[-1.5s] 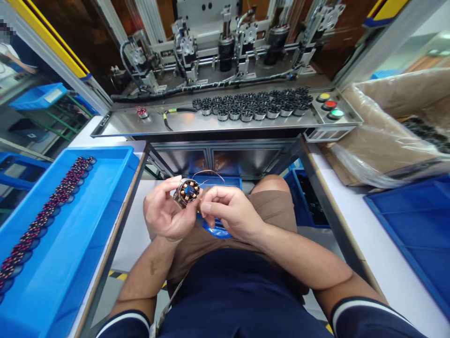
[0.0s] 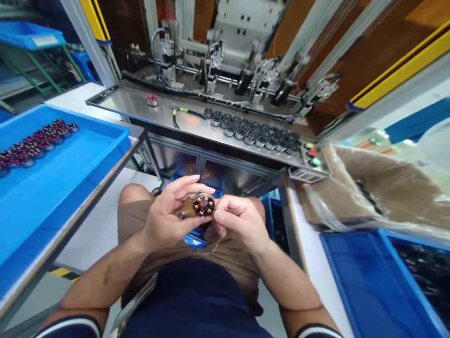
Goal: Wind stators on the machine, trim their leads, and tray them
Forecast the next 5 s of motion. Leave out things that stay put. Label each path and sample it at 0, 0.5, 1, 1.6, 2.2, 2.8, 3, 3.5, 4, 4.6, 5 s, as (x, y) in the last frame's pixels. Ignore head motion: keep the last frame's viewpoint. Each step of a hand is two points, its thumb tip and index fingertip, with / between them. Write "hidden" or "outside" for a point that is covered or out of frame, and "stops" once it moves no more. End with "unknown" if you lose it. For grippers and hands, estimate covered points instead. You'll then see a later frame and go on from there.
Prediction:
stator with copper windings: (204, 205) (205, 198) (205, 209) (202, 207) (199, 206) (198, 204) (202, 209) (199, 210) (200, 212) (208, 216) (206, 218)
left hand: (212, 221)/(201, 177) (208, 211)/(209, 186) (207, 216)/(209, 195) (206, 213)/(208, 195) (202, 209)/(203, 192) (206, 211)/(204, 190) (207, 214)/(207, 194) (206, 217)/(208, 197) (209, 221)/(209, 198) (217, 231)/(218, 206) (218, 229)/(211, 201)
right hand: (214, 213)/(221, 222) (210, 217)/(218, 227) (211, 214)/(217, 215) (210, 210)/(214, 211) (217, 190)/(214, 200) (216, 205)/(215, 210) (220, 203)/(218, 213) (216, 210)/(215, 215) (212, 225)/(216, 211) (218, 229)/(216, 229) (223, 218)/(219, 222)

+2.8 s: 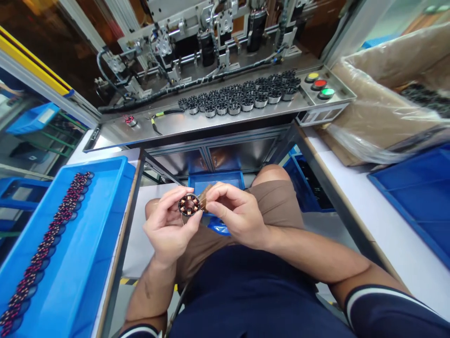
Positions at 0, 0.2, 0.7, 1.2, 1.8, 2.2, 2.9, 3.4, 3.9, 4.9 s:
stator with copper windings: (189, 206) (194, 209) (190, 212) (190, 214) (194, 217) (191, 220) (195, 202) (195, 210) (200, 209) (194, 209)
left hand: (202, 209)/(187, 191) (205, 211)/(191, 193) (202, 215)/(193, 196) (202, 219)/(193, 198) (203, 230)/(204, 201) (211, 225)/(183, 203) (178, 214)/(199, 195) (185, 234)/(179, 207) (209, 225)/(192, 202) (192, 231)/(188, 200)
right hand: (204, 200)/(208, 205) (207, 198)/(211, 208) (205, 206)/(204, 212) (203, 223)/(197, 210) (205, 227)/(204, 228) (207, 214)/(203, 220) (208, 197)/(208, 207) (206, 198)/(209, 209) (210, 199)/(212, 211) (205, 204)/(206, 211)

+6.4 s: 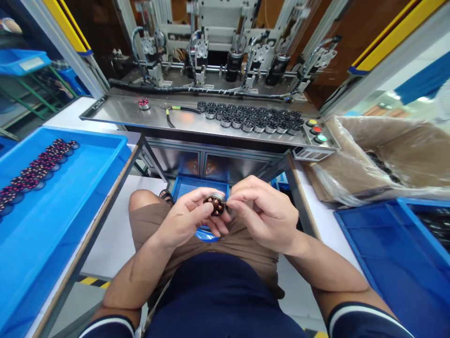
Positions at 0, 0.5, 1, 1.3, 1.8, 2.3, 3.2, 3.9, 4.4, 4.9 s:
stator with copper windings: (216, 206) (220, 207) (225, 217) (228, 201) (216, 195) (215, 199) (218, 201) (217, 208) (207, 208) (158, 190)
left hand: (213, 205)/(224, 201) (214, 198)/(230, 213) (219, 189)/(231, 225) (224, 211)/(216, 184) (221, 208)/(215, 190) (218, 217)/(214, 194) (223, 214)/(218, 186) (214, 212)/(227, 194) (207, 217)/(212, 200) (164, 200)/(158, 181)
right hand: (229, 199)/(229, 209) (234, 201)/(235, 209) (242, 205)/(241, 213) (244, 190)/(247, 203) (233, 196)/(235, 209) (236, 197)/(211, 208) (230, 207)/(230, 211) (231, 208)/(230, 211) (223, 235)/(226, 215) (177, 144)/(178, 136)

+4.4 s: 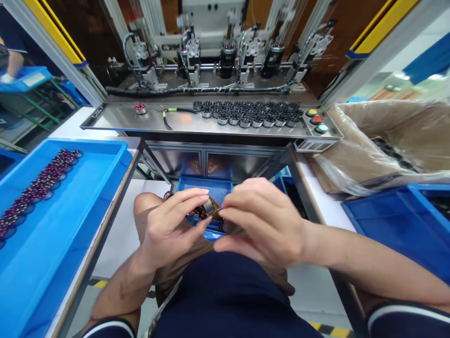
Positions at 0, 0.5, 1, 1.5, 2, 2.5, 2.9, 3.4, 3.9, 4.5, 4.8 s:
stator with copper windings: (206, 207) (157, 192) (138, 188) (142, 192) (192, 193) (190, 195) (191, 196) (191, 200) (194, 202) stops
green and black wire cutters: (169, 113) (169, 113) (167, 115) (186, 99) (224, 221) (217, 221) (218, 219) (217, 223) (219, 220) (218, 208) (227, 207)
left hand: (207, 216)/(209, 199) (164, 202)/(157, 184) (137, 188)/(136, 180) (149, 196)/(143, 180) (197, 199)/(193, 180) (196, 202)/(191, 183) (196, 203)/(190, 183) (192, 203)/(191, 189) (195, 207)/(194, 193) (197, 211)/(198, 198) (198, 212)/(190, 190)
right hand: (221, 234)/(223, 213) (173, 147)/(174, 138) (168, 128)/(172, 112) (193, 96)/(182, 109) (219, 242)/(214, 208) (214, 237)/(205, 206) (216, 230)/(206, 206) (218, 235)/(207, 207) (219, 229)/(207, 204) (219, 221)/(208, 196) (227, 221)/(216, 196)

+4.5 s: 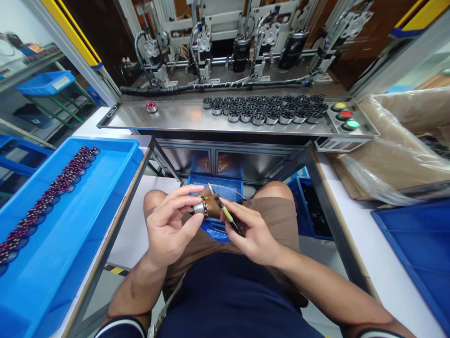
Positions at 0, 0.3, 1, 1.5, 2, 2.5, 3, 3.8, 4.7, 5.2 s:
stator with copper windings: (200, 207) (200, 205) (199, 204) (199, 206) (198, 204) (187, 203) (180, 201) (98, 195) (70, 158) hidden
green and black wire cutters: (225, 210) (235, 209) (233, 236) (229, 231) (236, 214) (241, 216) (240, 217) (183, 114) (175, 113) (175, 112)
left hand: (202, 213)/(203, 200) (204, 213)/(194, 191) (197, 212)/(193, 199) (198, 215)/(191, 201) (197, 210)/(196, 198) (187, 212)/(173, 181) (174, 208)/(172, 176) (106, 197)/(92, 184) (84, 156)/(66, 146) (151, 114)/(148, 96)
right hand: (226, 223)/(215, 197) (234, 224)/(224, 197) (241, 262)/(215, 223) (232, 255)/(211, 220) (236, 235)/(223, 202) (238, 236)/(228, 205) (238, 236)/(230, 209) (188, 129)/(182, 111) (177, 118)/(177, 112) (175, 92)/(175, 94)

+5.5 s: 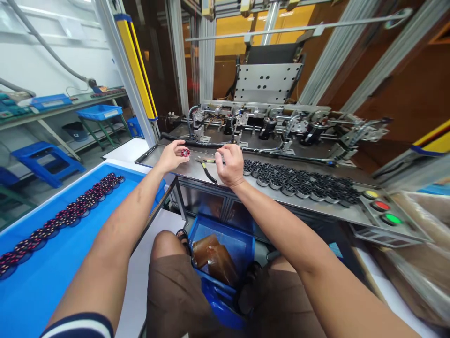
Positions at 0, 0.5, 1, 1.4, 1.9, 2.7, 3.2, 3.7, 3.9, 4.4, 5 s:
stator with red windings: (184, 153) (235, 302) outside (266, 318) (267, 333) (275, 333) (265, 313) (260, 318) (263, 324) (262, 324) (252, 313)
left hand: (190, 160)/(187, 143) (228, 293)/(215, 267) outside/(279, 320) (271, 334)/(255, 278) outside/(261, 286) outside/(259, 291) outside/(263, 284) (279, 335)/(260, 292) (268, 328)/(264, 301) (272, 333)/(263, 300) (269, 328)/(256, 291)
right hand: (216, 151)/(214, 153) (254, 325)/(252, 320) outside outside outside outside (283, 323)/(290, 337) (288, 321)/(283, 316) outside/(279, 323) (282, 336)/(279, 314) (274, 321)/(274, 318)

